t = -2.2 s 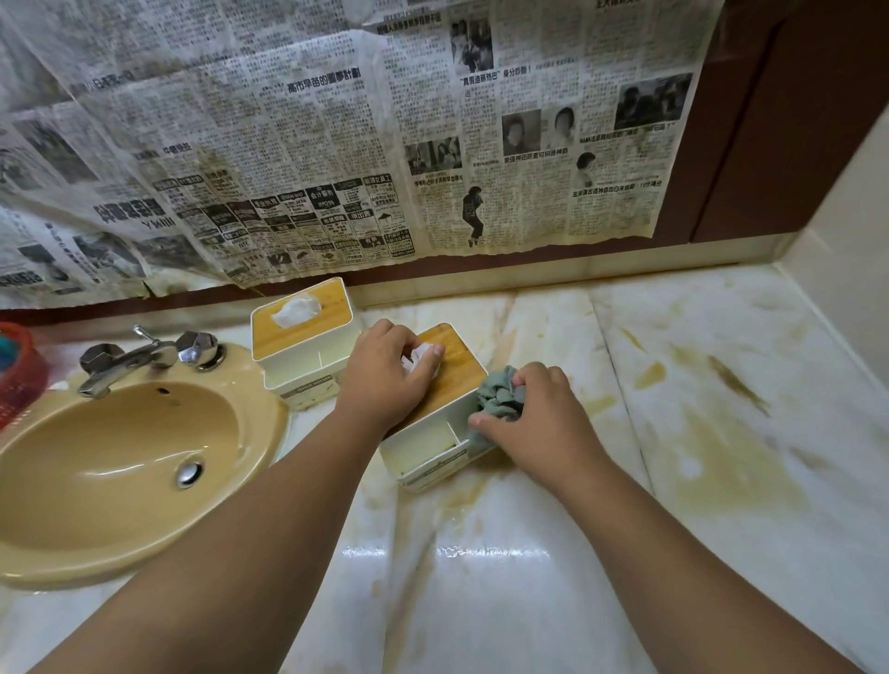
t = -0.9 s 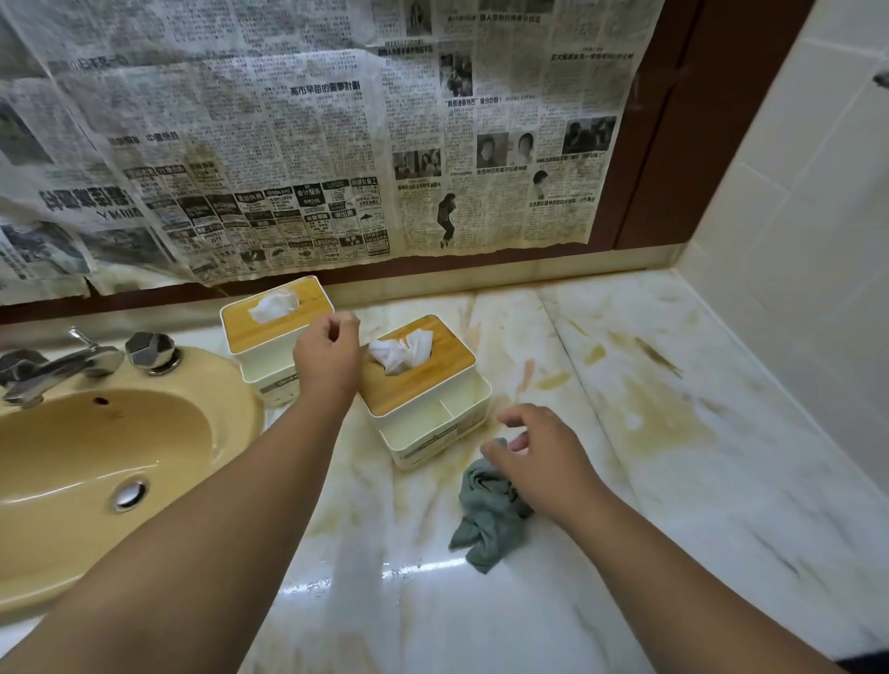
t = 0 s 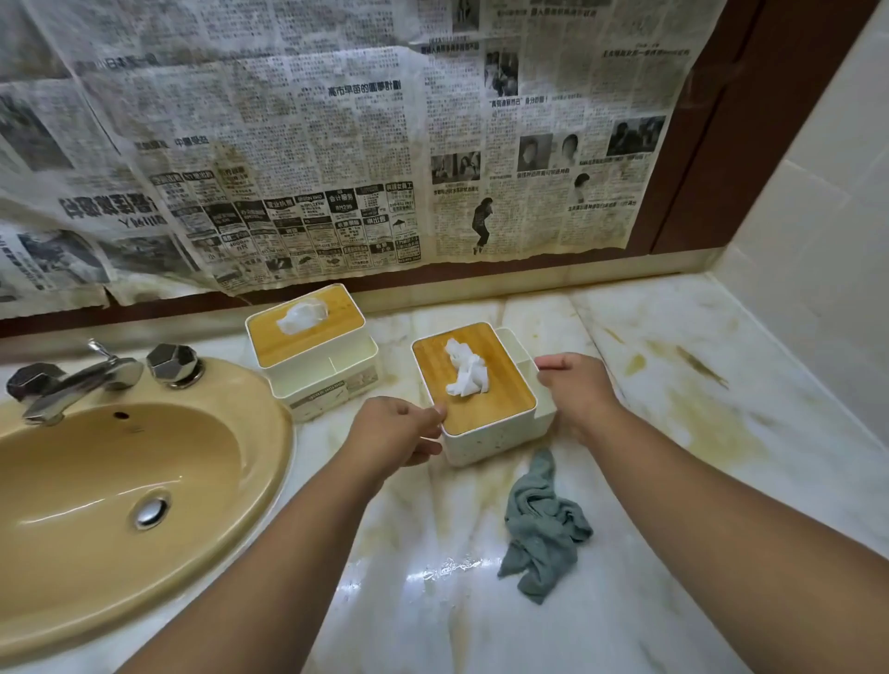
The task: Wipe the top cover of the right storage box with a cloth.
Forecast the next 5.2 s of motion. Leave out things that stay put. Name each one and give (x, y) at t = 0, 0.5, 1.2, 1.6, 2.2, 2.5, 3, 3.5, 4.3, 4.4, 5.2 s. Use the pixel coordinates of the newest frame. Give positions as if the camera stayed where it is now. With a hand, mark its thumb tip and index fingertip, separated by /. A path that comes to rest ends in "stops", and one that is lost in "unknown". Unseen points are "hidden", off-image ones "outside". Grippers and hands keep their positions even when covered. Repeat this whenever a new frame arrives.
gray-green cleaning cloth: (542, 528) (542, 528) (527, 518) (565, 451) (531, 441) (494, 458) (527, 438) (515, 449) (487, 468) (472, 475) (530, 436)
left hand: (444, 409)/(433, 431) (475, 386)/(444, 369) (519, 367)/(516, 361) (517, 367)/(518, 366) stops
right hand: (540, 380)/(531, 365) (568, 396)/(566, 398) (529, 518)/(527, 497) (564, 443)/(569, 441) (535, 433)/(527, 441) (496, 446)/(497, 450) (527, 423)/(533, 426) (521, 432)/(518, 443) (497, 454)/(489, 454) (484, 466)/(474, 462) (542, 426)/(539, 426)

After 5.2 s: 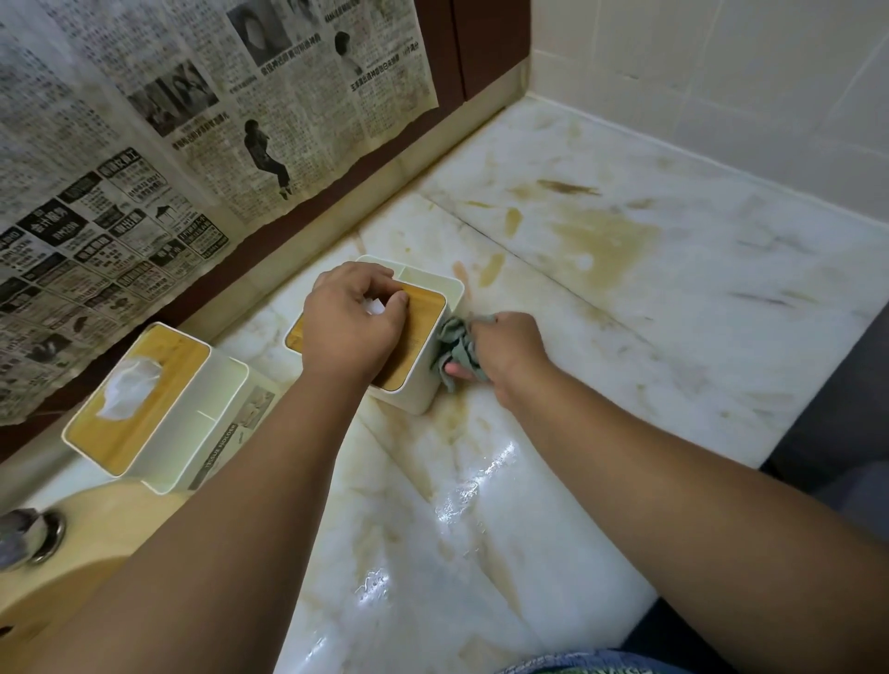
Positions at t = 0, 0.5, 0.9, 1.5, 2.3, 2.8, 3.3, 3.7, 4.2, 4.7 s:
white tissue storage box with wooden lid: (389, 333) (389, 333) (393, 323) (395, 319) (397, 328) (365, 308) (359, 325) (362, 334) (366, 332) (370, 336)
gray-green cleaning cloth: (457, 350) (465, 324) (440, 370) (441, 401) (508, 422) (508, 422) (508, 422) (508, 422) (508, 422) (483, 401)
left hand: (400, 294)/(402, 295) (402, 294)/(404, 294) (402, 295)/(402, 294) (403, 297)/(401, 294) (305, 272)/(306, 269) (287, 317)/(293, 333) (326, 362)/(328, 388) (335, 368)/(332, 401) (331, 335)/(287, 330) (382, 289)/(355, 284)
right hand: (461, 335)/(458, 336) (474, 301)/(468, 311) (449, 337)/(451, 352) (438, 364)/(431, 381) (444, 340)/(460, 330) (418, 294)/(411, 298) (401, 265)/(378, 279) (391, 267)/(369, 273) (456, 368)/(448, 365) (479, 395)/(456, 374)

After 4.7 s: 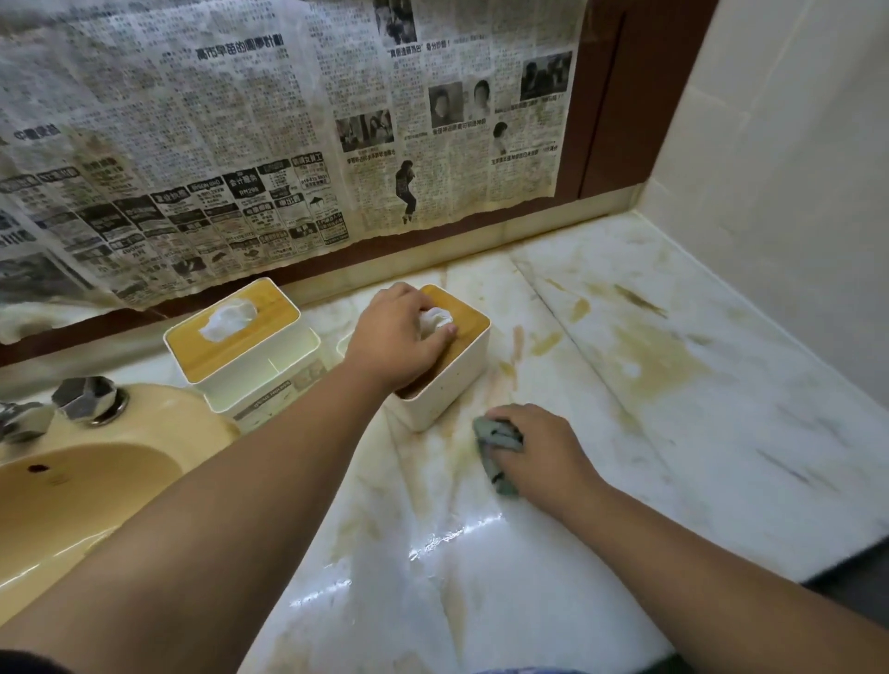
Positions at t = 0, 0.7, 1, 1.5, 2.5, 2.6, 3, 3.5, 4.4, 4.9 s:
gray-green cleaning cloth: (497, 450) (427, 428) (464, 371) (451, 397) (454, 396) (468, 368) (460, 393) (470, 366) (498, 461) (508, 474)
left hand: (454, 323)/(433, 310) (446, 312)/(435, 307) (446, 315)/(433, 310) (444, 310)/(430, 305) (444, 314)/(430, 307) (443, 314)/(430, 309) (443, 314)/(430, 309) (441, 315)/(427, 309) (442, 300)/(427, 304) (382, 292)/(379, 286)
right hand: (497, 443)/(484, 417) (427, 424)/(428, 420) (456, 368)/(459, 364) (452, 397)/(449, 395) (449, 391)/(445, 388) (463, 367)/(459, 362) (460, 390)/(458, 398) (469, 360)/(469, 368) (513, 468)/(502, 464) (465, 411)/(485, 367)

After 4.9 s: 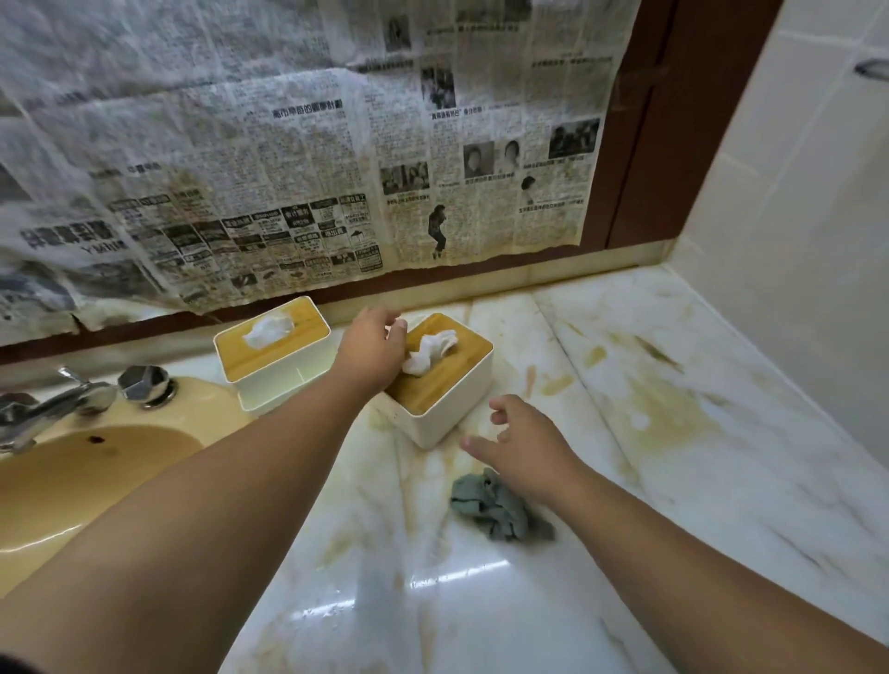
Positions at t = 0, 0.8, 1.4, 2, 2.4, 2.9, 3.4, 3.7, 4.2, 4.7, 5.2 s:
white tissue storage box with wooden lid: (435, 378) (431, 373) (427, 384) (426, 395) (427, 392) (422, 389) stops
gray-green cleaning cloth: (496, 506) (496, 506) (496, 506) (475, 500) (493, 459) (424, 458) (461, 419) (437, 446) (454, 438) (442, 441) (413, 470)
left hand: (401, 319)/(401, 314) (400, 372)/(388, 366) (393, 385)/(379, 377) (471, 366)/(461, 340) (462, 350)/(457, 346) (470, 363)/(457, 346) stops
right hand: (460, 437)/(488, 400) (480, 360)/(480, 363) (477, 364)/(478, 376) (469, 523)/(460, 475) (483, 436)/(495, 428) (412, 443)/(424, 450) (455, 395)/(454, 413) (437, 436)/(433, 436) (456, 429)/(457, 428) (438, 429)/(432, 423) (413, 458)/(403, 458)

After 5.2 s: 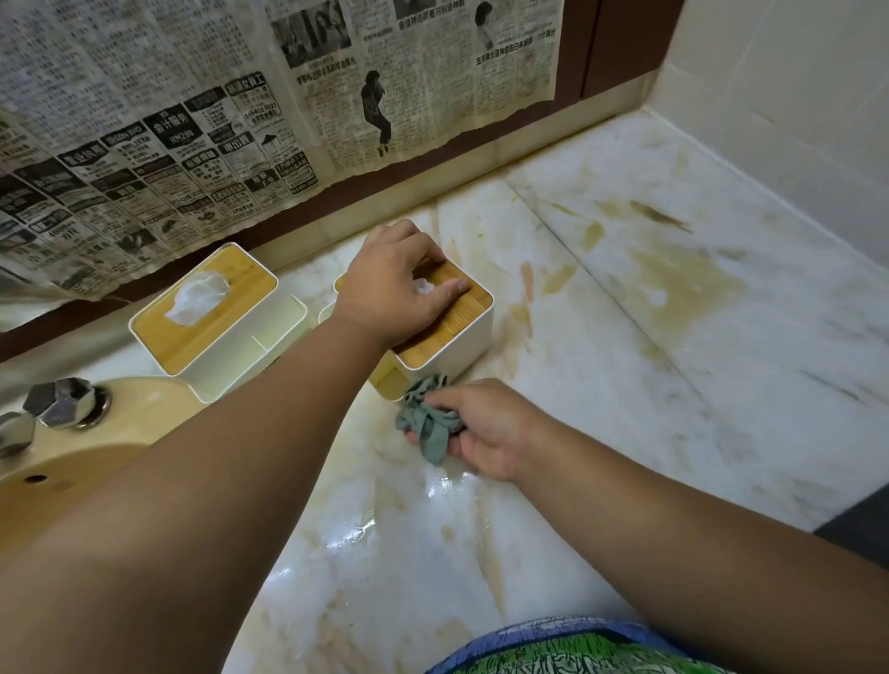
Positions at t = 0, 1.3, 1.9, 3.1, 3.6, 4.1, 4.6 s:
white tissue storage box with wooden lid: (413, 324) (418, 324) (430, 330) (438, 274) (636, 152) (673, 112) (668, 118)
gray-green cleaning cloth: (428, 416) (438, 412) (499, 427) (510, 434) stops
left hand: (468, 282)/(442, 263) (467, 284)/(440, 265) (470, 276)/(447, 261) (369, 259)/(365, 247) (574, 149)/(570, 136) (617, 107)/(622, 93) (619, 112)/(616, 96)
right hand: (427, 405)/(416, 410) (433, 398)/(436, 401) (515, 438)/(487, 396) (493, 270)/(486, 297) (710, 124)/(686, 154) (734, 98)/(702, 111) (724, 113)/(701, 114)

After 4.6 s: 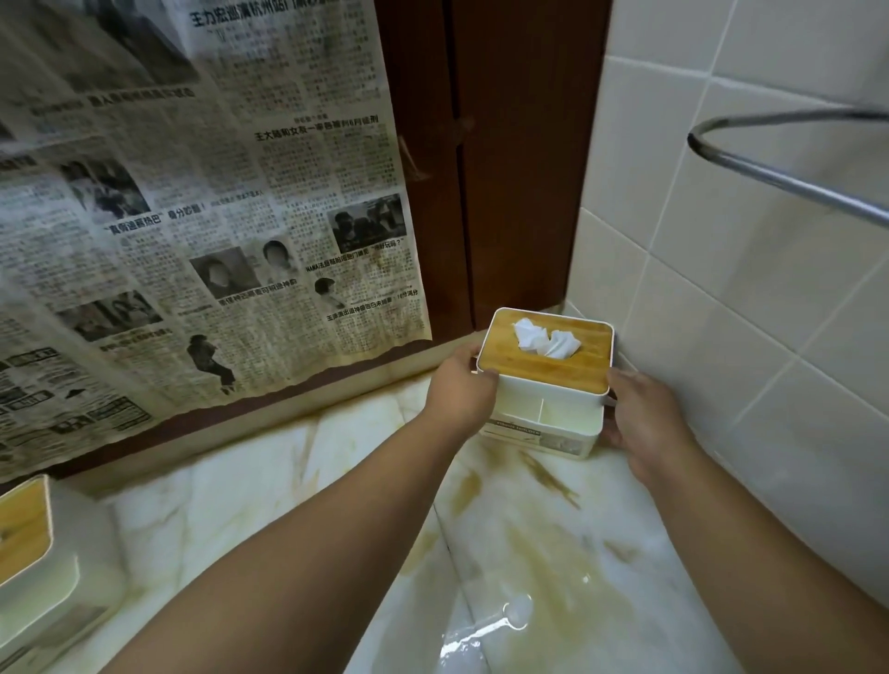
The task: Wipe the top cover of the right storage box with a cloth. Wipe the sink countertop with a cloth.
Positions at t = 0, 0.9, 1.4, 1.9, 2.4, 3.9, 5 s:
gray-green cleaning cloth: outside outside outside outside (623, 647) (433, 460) outside
left hand: (489, 368)/(492, 345) outside outside outside outside (445, 580)/(447, 585) outside
right hand: (605, 377)/(576, 380) outside outside outside (661, 582)/(665, 550) (441, 478)/(434, 418) (315, 658)/(296, 616)

